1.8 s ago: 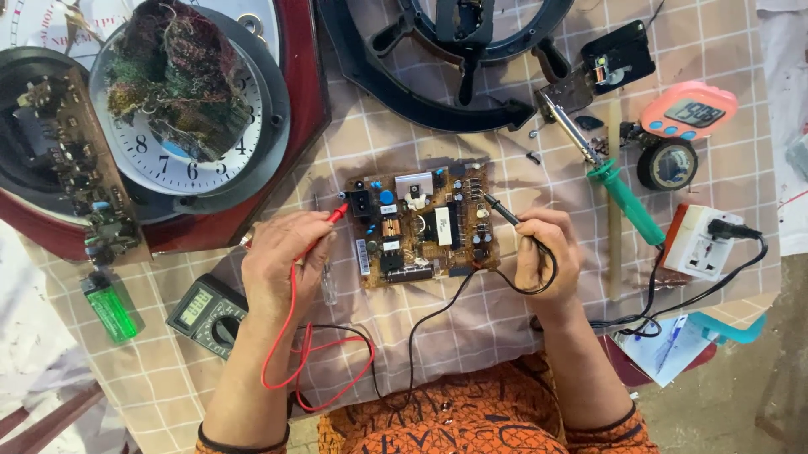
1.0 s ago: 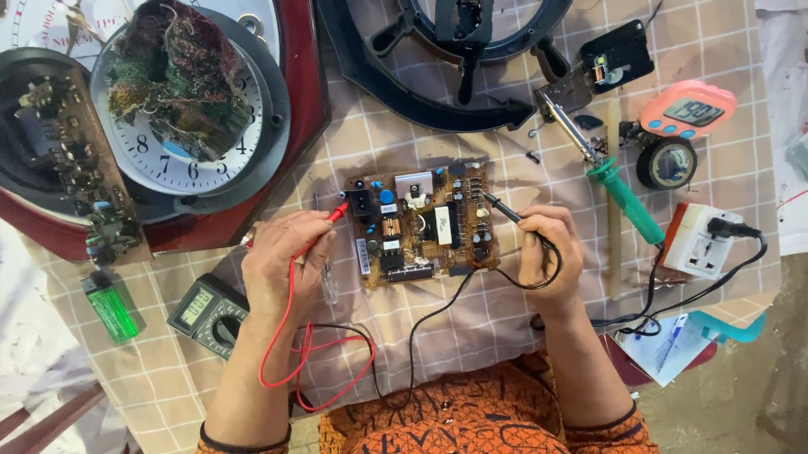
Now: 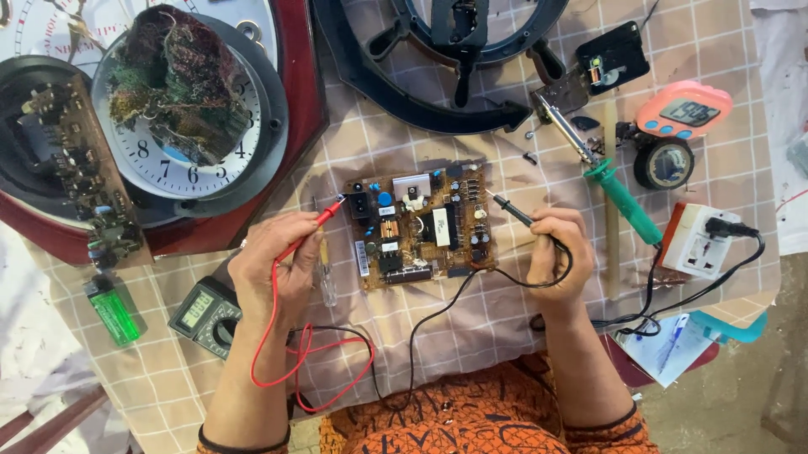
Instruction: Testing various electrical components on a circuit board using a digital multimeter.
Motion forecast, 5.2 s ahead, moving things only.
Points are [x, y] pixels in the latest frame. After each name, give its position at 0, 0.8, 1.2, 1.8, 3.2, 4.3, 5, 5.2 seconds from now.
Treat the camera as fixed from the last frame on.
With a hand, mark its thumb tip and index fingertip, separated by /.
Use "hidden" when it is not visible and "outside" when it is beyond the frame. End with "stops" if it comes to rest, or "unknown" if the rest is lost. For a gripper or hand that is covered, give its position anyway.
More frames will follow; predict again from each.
red multimeter probe with lead: [321, 219] [332, 216] [330, 216] [327, 216] [332, 216] [331, 220] [380, 211] [380, 208]
black multimeter probe with lead: [519, 216] [511, 207] [510, 206] [505, 205] [506, 205] [517, 211] [518, 206] [512, 203]
left hand: [325, 229]/[320, 226] [332, 227]/[328, 222] [331, 228]/[328, 224] [325, 227]/[325, 225] [335, 230]/[334, 226] [325, 231]/[327, 228] [384, 222]/[383, 220] [385, 221]/[381, 218]
right hand: [545, 230]/[534, 233] [527, 227]/[519, 221] [531, 224]/[521, 220] [527, 225]/[517, 219] [529, 226]/[521, 219] [540, 231]/[529, 226] [530, 224]/[520, 219] [525, 225]/[516, 218]

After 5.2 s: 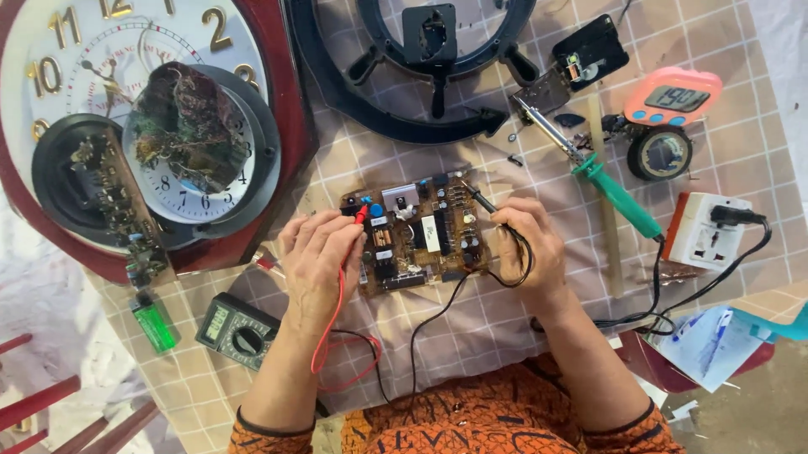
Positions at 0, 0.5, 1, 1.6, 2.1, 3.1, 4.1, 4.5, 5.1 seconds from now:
black multimeter probe with lead: [487, 206] [485, 206] [484, 203] [484, 204] [487, 201] [484, 185] stops
right hand: [500, 226]/[493, 220] [498, 227]/[489, 223] [493, 226]/[485, 223] [496, 227]/[486, 225] [508, 220]/[497, 217] [505, 175]/[496, 183] [505, 173]/[502, 176] [503, 178]/[498, 182] [498, 180]/[495, 183]

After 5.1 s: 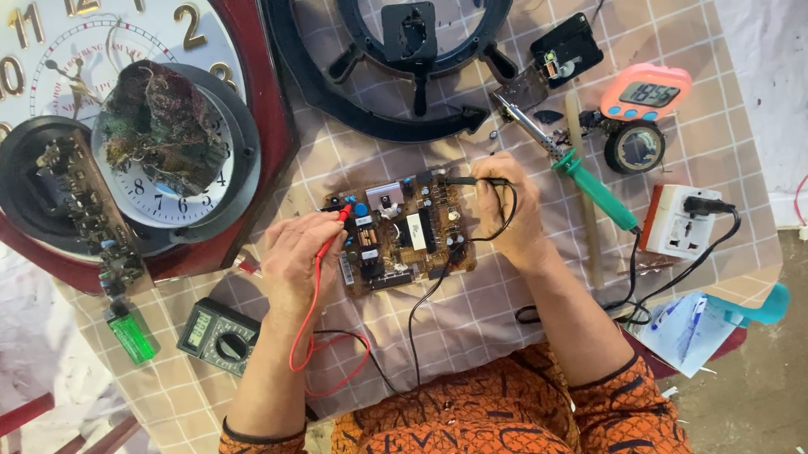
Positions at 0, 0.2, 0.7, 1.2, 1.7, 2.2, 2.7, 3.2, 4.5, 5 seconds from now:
red multimeter probe with lead: [341, 218] [341, 219] [343, 225] [357, 225] [358, 224] [359, 225] [360, 225] [357, 226] [361, 232] [362, 231]
black multimeter probe with lead: [467, 182] [466, 180] [465, 187] [438, 196] [432, 196] [431, 199] [431, 200] [431, 198] [441, 204] [442, 205]
left hand: [346, 230]/[343, 227] [346, 231]/[343, 228] [345, 235]/[342, 231] [360, 235]/[357, 231] [361, 235]/[360, 233] [363, 236]/[361, 235] [364, 239]/[362, 236] stops
right hand: [482, 175]/[479, 178] [482, 177]/[478, 178] [481, 188]/[477, 186] [449, 200]/[445, 199] [444, 208]/[442, 204] [441, 211]/[438, 211] [440, 215]/[437, 213] [443, 208]/[437, 206] [445, 212]/[442, 212] [445, 211]/[443, 211]

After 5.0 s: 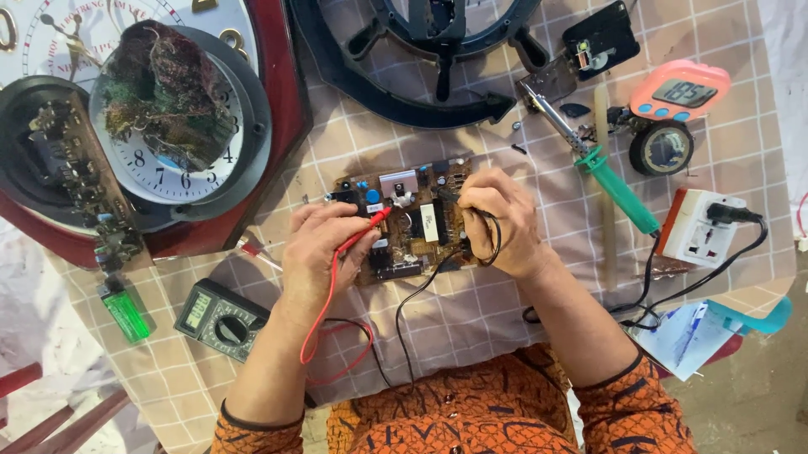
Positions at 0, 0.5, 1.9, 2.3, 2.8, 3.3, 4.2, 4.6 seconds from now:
red multimeter probe with lead: [375, 221] [376, 222] [372, 225] [368, 229] [376, 233] [389, 234] [399, 239] [392, 237]
left hand: [380, 233]/[373, 225] [385, 234]/[378, 231] [374, 232]/[370, 229] [371, 236]/[363, 236] [380, 238]/[374, 246] [397, 250]/[386, 258] [404, 253]/[401, 258] [396, 249]/[393, 254]

